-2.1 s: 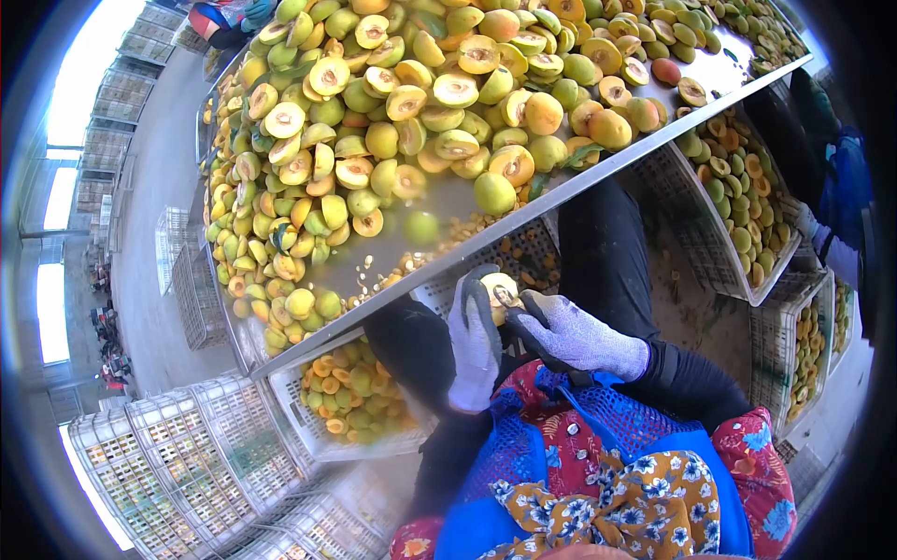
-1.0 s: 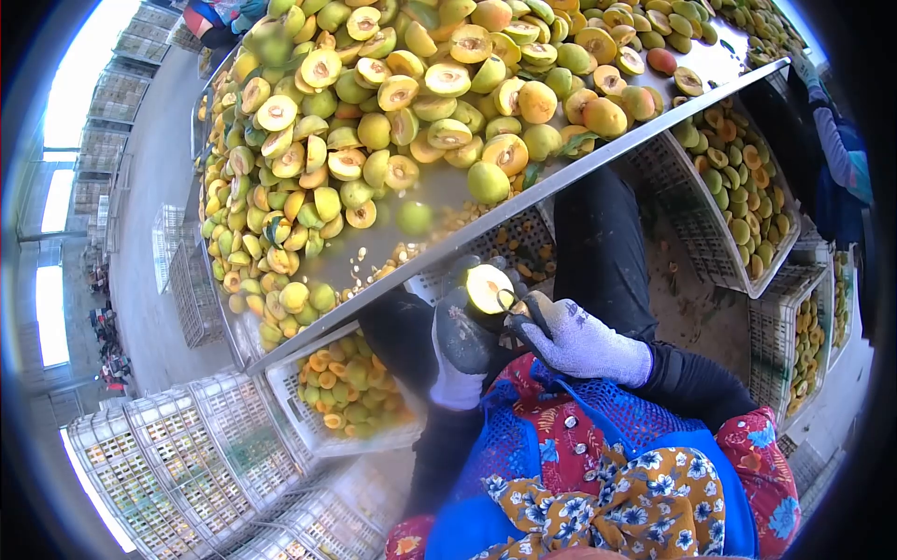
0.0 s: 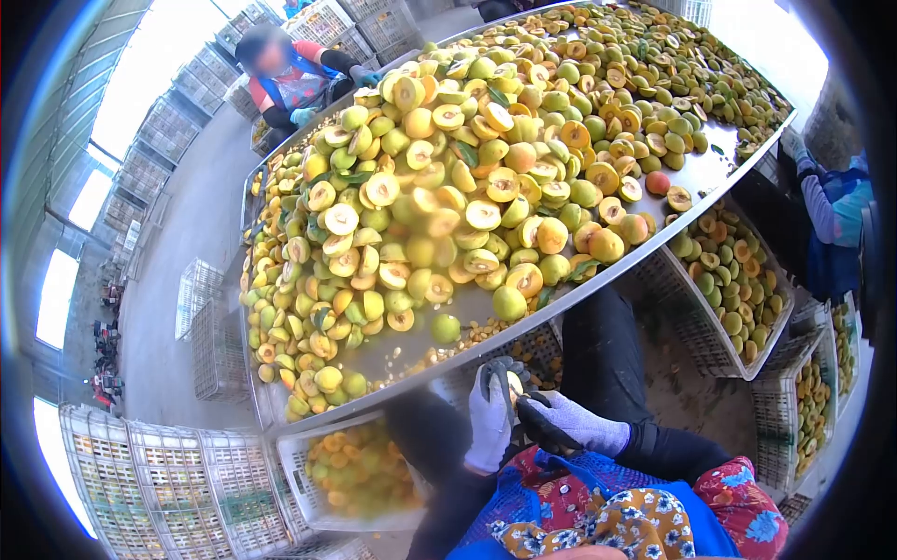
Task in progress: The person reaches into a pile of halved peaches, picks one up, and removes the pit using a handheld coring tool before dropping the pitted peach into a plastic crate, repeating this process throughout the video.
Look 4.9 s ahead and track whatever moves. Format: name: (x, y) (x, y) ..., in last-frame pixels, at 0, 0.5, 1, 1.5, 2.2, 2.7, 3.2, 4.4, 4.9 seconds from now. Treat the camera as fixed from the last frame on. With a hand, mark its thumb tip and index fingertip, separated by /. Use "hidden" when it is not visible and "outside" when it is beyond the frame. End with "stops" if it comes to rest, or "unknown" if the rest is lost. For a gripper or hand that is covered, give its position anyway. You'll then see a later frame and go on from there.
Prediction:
metal coring tool with wooden handle: (527, 399) (540, 422) (542, 418) (520, 397) (524, 381) (503, 393) (505, 397) (535, 410) (534, 380)
yellow-green peach half: (512, 385) (522, 396) (529, 400) (452, 398) hidden hidden hidden hidden hidden
yellow-green peach half: (446, 328) (446, 328) (446, 328) (446, 328) (445, 333) (481, 383) (492, 389) (522, 396) hidden
left hand: (503, 375)/(511, 364) (512, 388)/(527, 381) (514, 390)/(534, 383) (428, 391)/(439, 383) (429, 321)/(445, 314) (466, 373)/(480, 364) (473, 383)/(483, 367) (499, 388)/(522, 380) (383, 415)/(370, 412)
right hand: (519, 424)/(518, 421) (532, 406)/(532, 427) (539, 402)/(533, 427) (521, 385)/(513, 412) (525, 382)/(521, 396) (504, 411)/(518, 398) (505, 423)/(510, 407) (537, 395)/(541, 418) (538, 368)/(523, 387)

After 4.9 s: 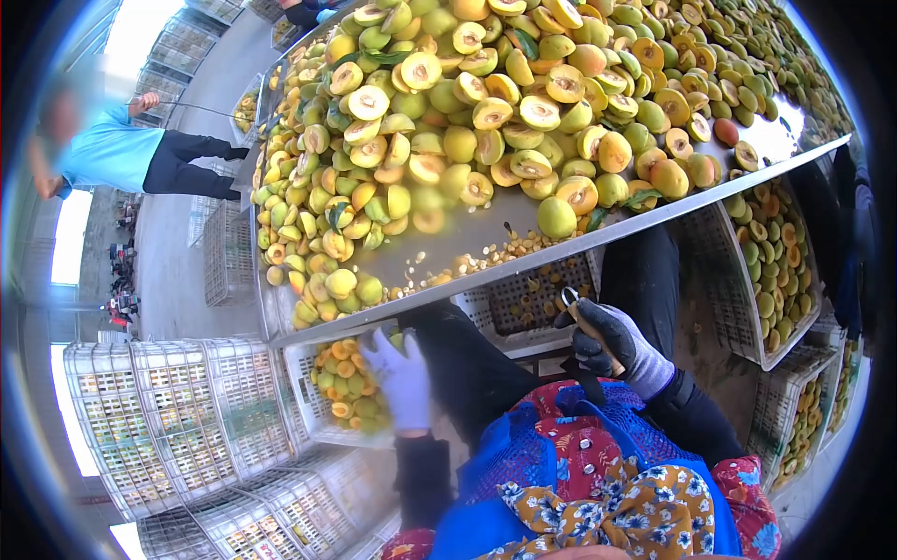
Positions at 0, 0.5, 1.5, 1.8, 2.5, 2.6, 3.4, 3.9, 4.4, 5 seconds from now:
metal coring tool with wooden handle: (579, 315) (572, 319) (547, 329) (547, 337) (561, 357) (571, 344) (542, 325) (561, 327) (563, 327) (553, 318)
yellow-green peach half: hidden (436, 174) (523, 322) (531, 324) (552, 329) (512, 322) hidden hidden hidden hidden
yellow-green peach half: hidden hidden (424, 252) (424, 252) (424, 252) (424, 252) (449, 285) hidden hidden hidden
yellow-green peach half: hidden hidden (455, 236) (455, 236) (455, 236) (455, 236) (455, 236) (455, 236) (460, 230) (530, 308)
left hand: (399, 332)/(385, 327) (449, 179)/(416, 171) (496, 299)/(530, 293) (509, 312)/(529, 301) (526, 314)/(547, 308) (481, 313)/(503, 308) (448, 276)/(448, 263) (330, 276)/(312, 274) (473, 231)/(441, 215) (490, 282)/(529, 272)
right hand: (585, 302)/(564, 321) (577, 315)/(566, 340) (548, 353)/(566, 341) (547, 362)/(549, 357) (571, 339)/(569, 371) (584, 329)/(579, 361) (547, 338)/(549, 354) (561, 340)/(569, 353) (563, 340)/(569, 344) (556, 342)/(561, 327)

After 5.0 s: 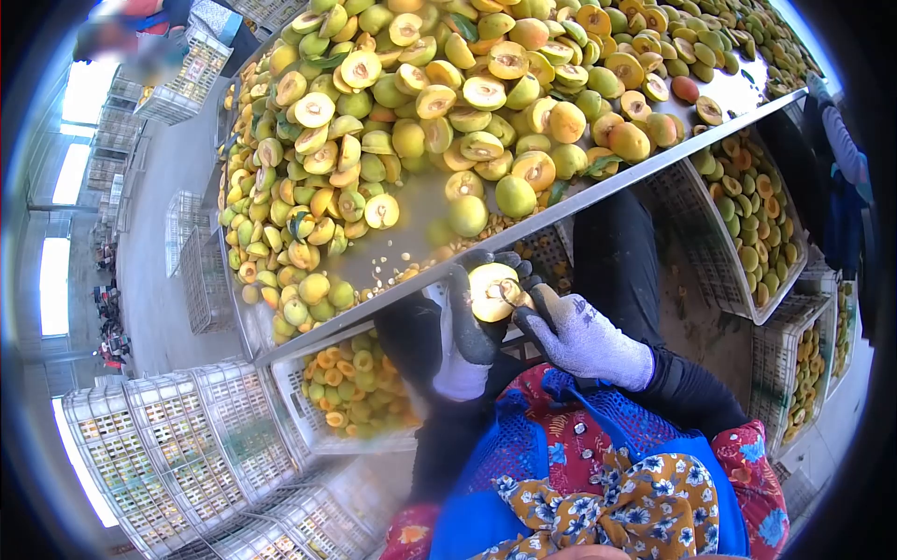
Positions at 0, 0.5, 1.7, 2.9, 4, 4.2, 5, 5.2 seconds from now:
metal coring tool with wooden handle: (520, 298) (531, 320) (554, 334) (541, 289) (514, 317) (514, 315) (530, 322) (529, 326)
yellow-green peach half: (492, 291) (512, 302) (544, 309) hidden hidden hidden hidden hidden
yellow-green peach half: (381, 211) (381, 211) (381, 211) (416, 214) (494, 304) (497, 297) (516, 309) (520, 313)
left hand: (447, 270)/(488, 255) (492, 289)/(507, 276) (530, 305)/(550, 292) (414, 214)/(405, 205) (471, 295)/(488, 276) (483, 306)/(491, 278) (498, 299)/(511, 295) (505, 299)/(519, 298)
right hand: (526, 323)/(530, 306) (535, 322)/(533, 350) (557, 315)/(563, 348) (552, 275)/(534, 290) (519, 344)/(521, 325) (524, 351)/(520, 347) (533, 330)/(528, 352) (533, 344)/(534, 361)

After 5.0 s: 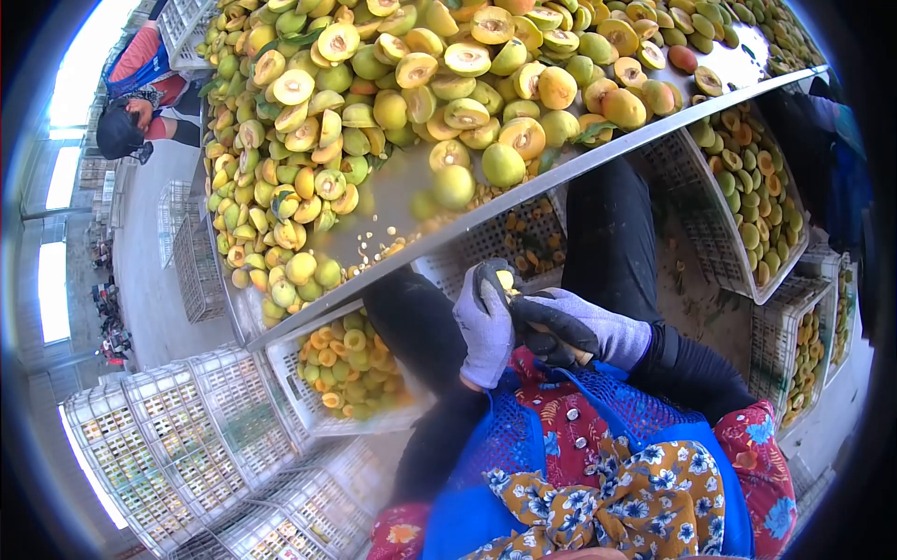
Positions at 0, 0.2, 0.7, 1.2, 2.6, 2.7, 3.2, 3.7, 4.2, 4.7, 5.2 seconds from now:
metal coring tool with wooden handle: (519, 297) (518, 301) (520, 301) (516, 306) (525, 296) (524, 300) (516, 305) (525, 303) (523, 313) (523, 313) (505, 278)
yellow-green peach half: (505, 283) (511, 288) (509, 287) (500, 294) (498, 288) (500, 285) (514, 288) (523, 286) (522, 293) (512, 293) (412, 292)
left hand: (485, 273)/(499, 269) (493, 272)/(509, 271) (477, 267)/(496, 264) (509, 286)/(493, 269) (469, 283)/(488, 265) (465, 277)/(497, 264) (508, 290)/(494, 265) (531, 292)/(513, 267) (496, 280)/(512, 279) (517, 283)/(520, 274) (422, 283)/(406, 275)
right hand: (523, 305)/(517, 329) (522, 321)/(524, 339) (519, 308)/(535, 309) (519, 317)/(532, 305) (527, 312)/(544, 303) (524, 320)/(541, 309) (513, 317)/(514, 322) (523, 323)/(541, 309) (516, 334)/(525, 324) (528, 295)/(529, 327) (510, 271)/(503, 307)

